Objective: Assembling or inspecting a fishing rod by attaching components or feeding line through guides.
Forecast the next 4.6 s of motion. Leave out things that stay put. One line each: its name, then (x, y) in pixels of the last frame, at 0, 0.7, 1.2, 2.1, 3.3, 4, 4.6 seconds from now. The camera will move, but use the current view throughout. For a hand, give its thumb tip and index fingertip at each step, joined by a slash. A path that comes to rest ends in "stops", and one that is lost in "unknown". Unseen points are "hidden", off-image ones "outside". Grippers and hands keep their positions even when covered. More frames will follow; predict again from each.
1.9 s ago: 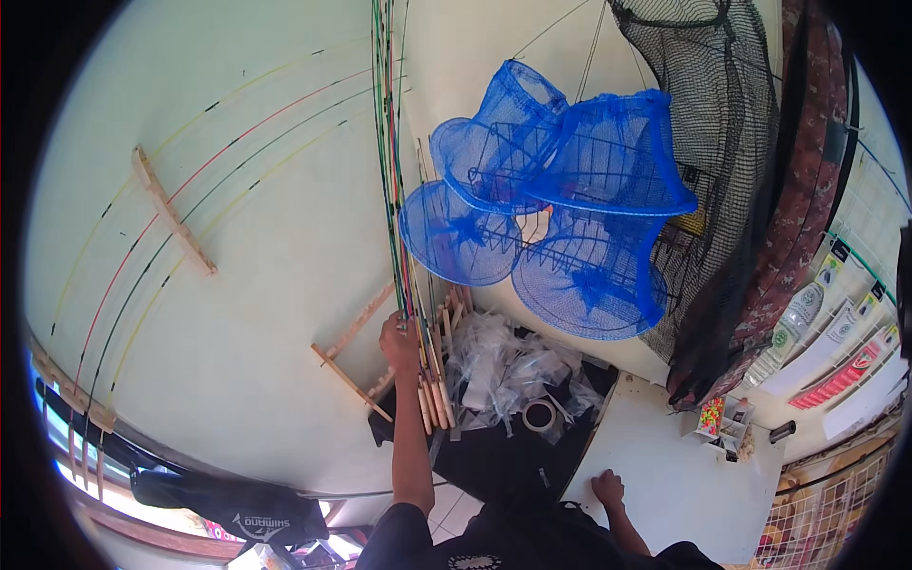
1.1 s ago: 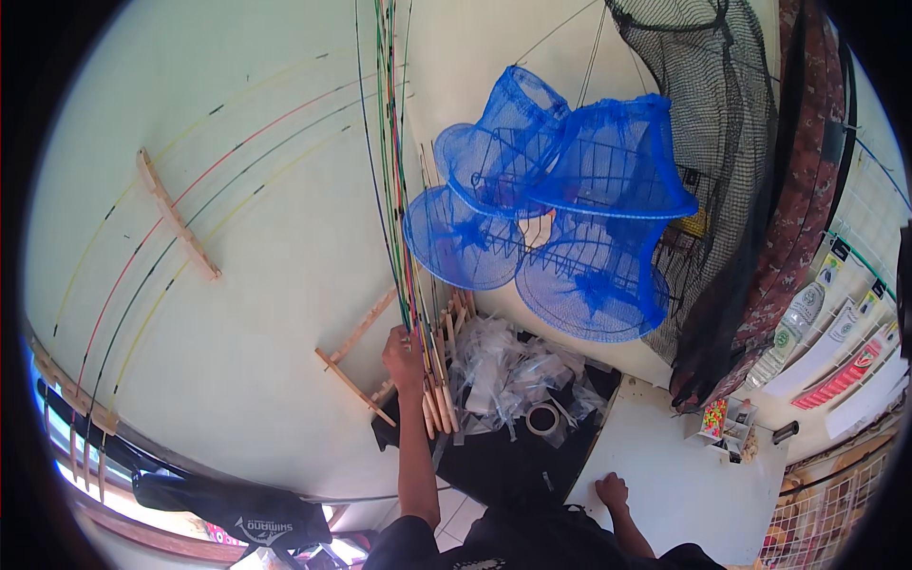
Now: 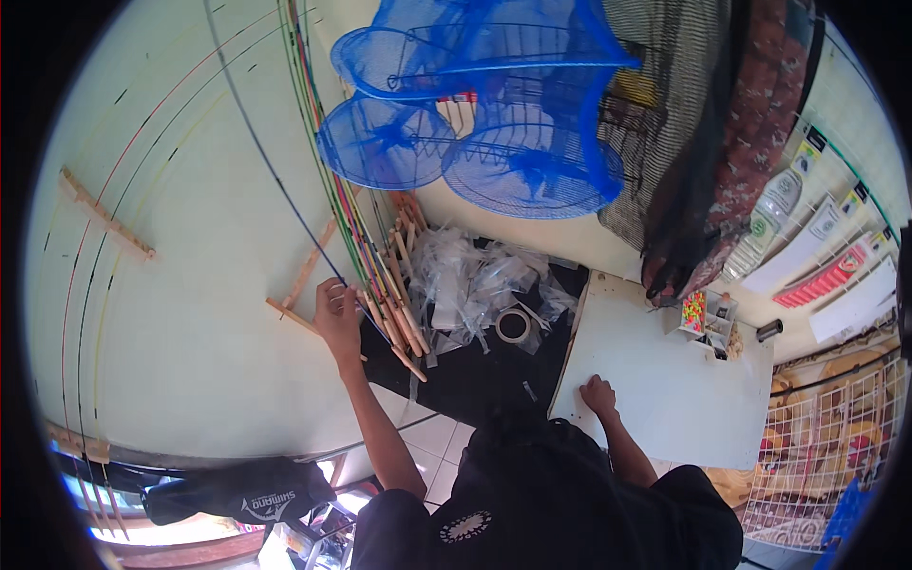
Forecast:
blue fishing rod with wooden handle: (279, 182) (292, 322) (773, 282) (830, 265) (823, 186) (808, 253) (808, 253)
left hand: (351, 287)/(340, 282) (435, 381)/(420, 372) (662, 390)/(667, 371) (745, 348)/(747, 338) (735, 343)/(735, 327) (686, 398)/(678, 360) (683, 392)/(682, 376)
right hand: (582, 387)/(591, 384) (575, 399)/(577, 393) (635, 417)/(634, 411) (698, 415)/(700, 416) (696, 420)/(697, 420) (710, 368)/(723, 357) (720, 363)/(727, 361)

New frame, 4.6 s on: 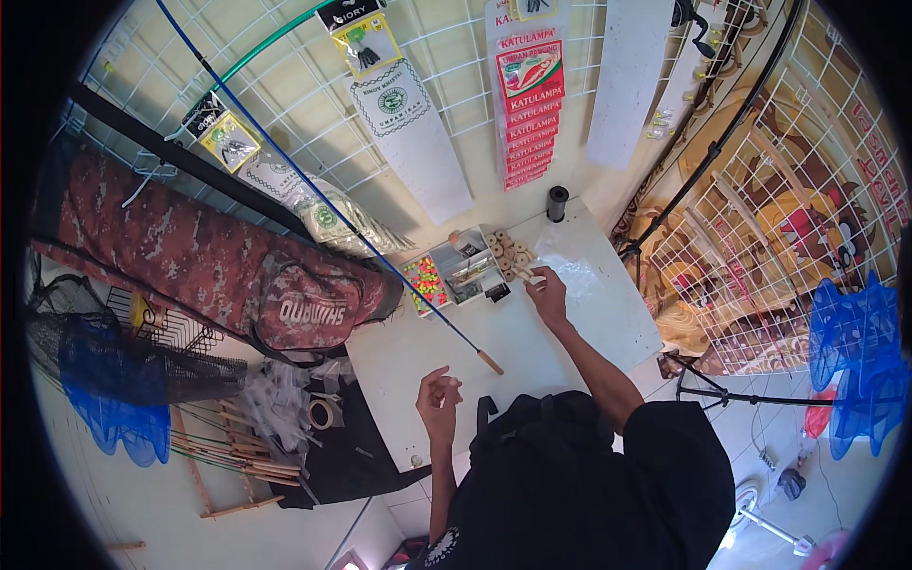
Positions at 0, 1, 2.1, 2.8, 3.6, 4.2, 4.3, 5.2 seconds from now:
small wooden spool of fishing line: (536, 279) (486, 375) (492, 380) (500, 382) (481, 376) (464, 375) (465, 376) (478, 387)
thin dark rubber band: hidden hidden hidden (508, 375) (512, 375) (526, 327) stops
left hand: (455, 383)/(444, 368) (491, 386)/(478, 366) (492, 386)/(495, 363) (496, 392)/(493, 372) (481, 388)/(472, 367) (470, 388)/(452, 368) (474, 392)/(454, 371) (486, 398)/(467, 377)
right hand: (525, 283)/(532, 273) (505, 377)/(502, 366) (503, 389)/(508, 373) (516, 377)/(518, 371) (519, 370)/(514, 371) (525, 331)/(525, 322) (521, 340)/(525, 322) (499, 395)/(489, 381)

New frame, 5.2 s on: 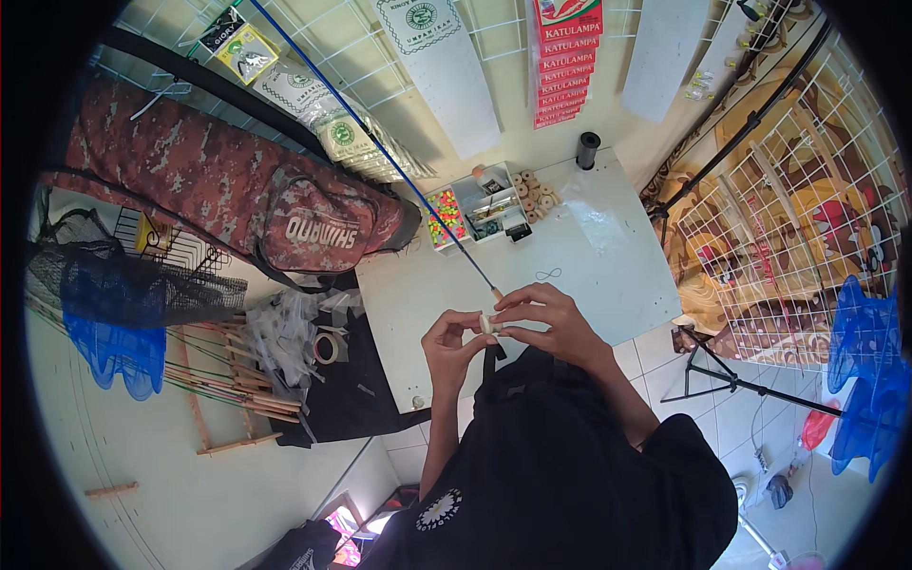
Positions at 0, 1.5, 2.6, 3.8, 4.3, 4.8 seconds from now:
small wooden spool of fishing line: (487, 325) (497, 326) (483, 309) (431, 358) (416, 356) (444, 351)
left hand: (495, 339)/(477, 314) (506, 338)/(486, 324) (489, 326)/(471, 309) (434, 368)/(422, 349) (421, 363)/(412, 350) (454, 357)/(447, 341)
right hand: (509, 335)/(499, 319) (511, 322)/(510, 314) (515, 316)/(512, 308) (616, 238)/(608, 230) (690, 223)/(687, 213) (529, 288)/(554, 275)

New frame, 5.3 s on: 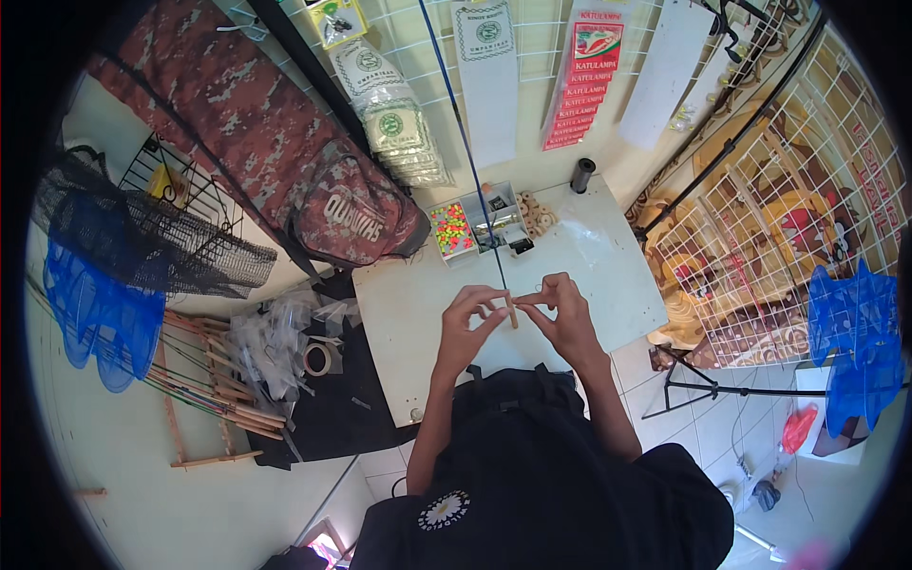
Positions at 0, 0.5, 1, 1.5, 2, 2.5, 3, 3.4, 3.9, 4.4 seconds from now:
blue fishing rod with wooden handle: (456, 111) (456, 111) (456, 111) (456, 111) (451, 98) (449, 99) (455, 97) (458, 95) (451, 85) (491, 59)
left hand: (503, 309)/(501, 291) (505, 299)/(503, 294) (482, 260)/(479, 245) (489, 235)/(488, 221) (490, 237)/(487, 226) (489, 238)/(486, 228) (492, 238)/(491, 229) (494, 241)/(492, 235) (486, 253)/(485, 244) (487, 270)/(484, 262)
right hand: (523, 307)/(540, 288) (516, 305)/(526, 284) (510, 276)/(516, 271) (505, 262)/(510, 256) (507, 259)/(509, 252) (504, 258)/(507, 251) (500, 251)/(503, 238) (503, 248)/(506, 245) (512, 224)/(512, 220) (506, 201)/(503, 188)

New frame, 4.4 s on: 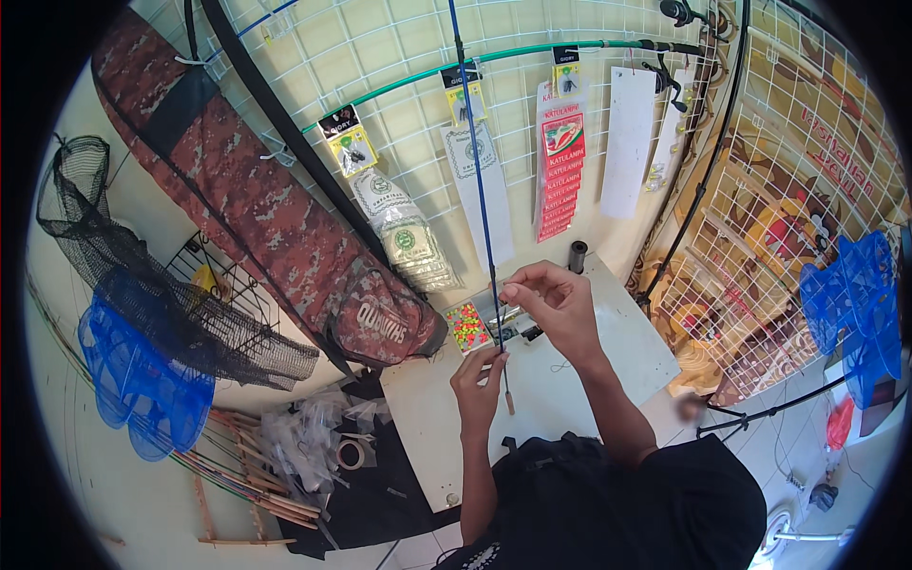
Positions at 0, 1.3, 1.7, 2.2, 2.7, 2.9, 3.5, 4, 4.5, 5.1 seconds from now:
blue fishing rod with wooden handle: (480, 185) (505, 176) (507, 174) (513, 174) (514, 172) (510, 171) (506, 168) (506, 180) (564, 221) (641, 241)
left hand: (503, 356)/(500, 349) (510, 362)/(508, 355) (511, 362)/(510, 355) (513, 362)/(511, 357) (513, 362)/(511, 355) (513, 362)/(509, 356) (513, 360)/(510, 353) (473, 367)/(471, 361) (459, 404)/(458, 399) (530, 321)/(519, 288)
right hand: (509, 294)/(505, 284) (515, 299)/(519, 294) (517, 302)/(521, 297) (523, 300)/(527, 297) (525, 293)/(526, 290) (518, 293)/(515, 277) (521, 281)/(520, 271) (607, 225)/(600, 220) (609, 233)/(598, 225) (609, 275)/(598, 268)

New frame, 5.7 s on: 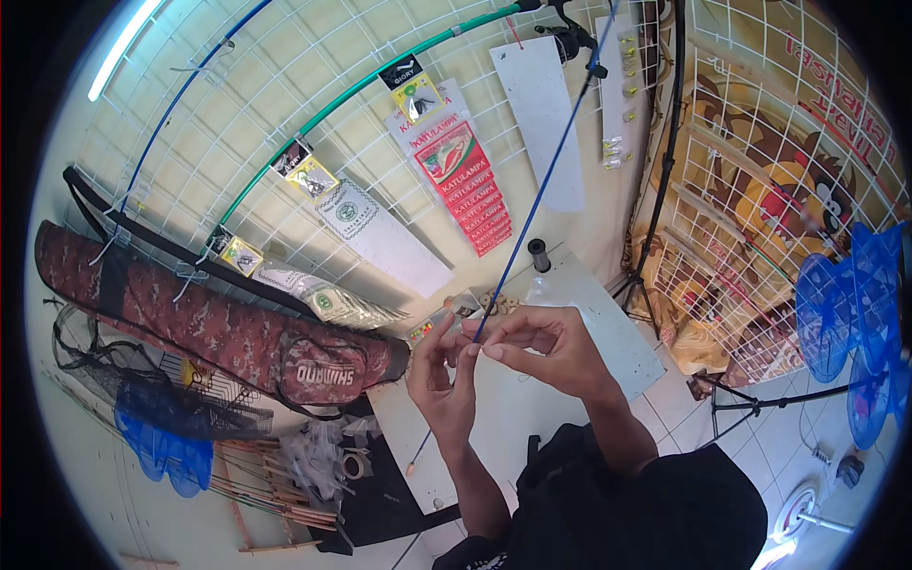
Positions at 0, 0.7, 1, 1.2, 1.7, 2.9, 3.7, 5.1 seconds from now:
blue fishing rod with wooden handle: (489, 311) (493, 292) (496, 295) (498, 299) (501, 302) (510, 270) (517, 262) (528, 253)
left hand: (471, 345)/(454, 324) (472, 334)/(468, 324) (475, 338)/(471, 326) (479, 340)/(475, 330) (482, 343)/(478, 332) (473, 342)/(472, 334) (482, 339)/(478, 332) (488, 340)/(485, 333)
right hand: (496, 352)/(489, 342) (504, 314)/(516, 301) (503, 317)/(520, 306) (507, 318)/(523, 307) (515, 318)/(522, 299) (584, 173)/(579, 168) (589, 156)/(593, 147) (595, 157)/(612, 143)

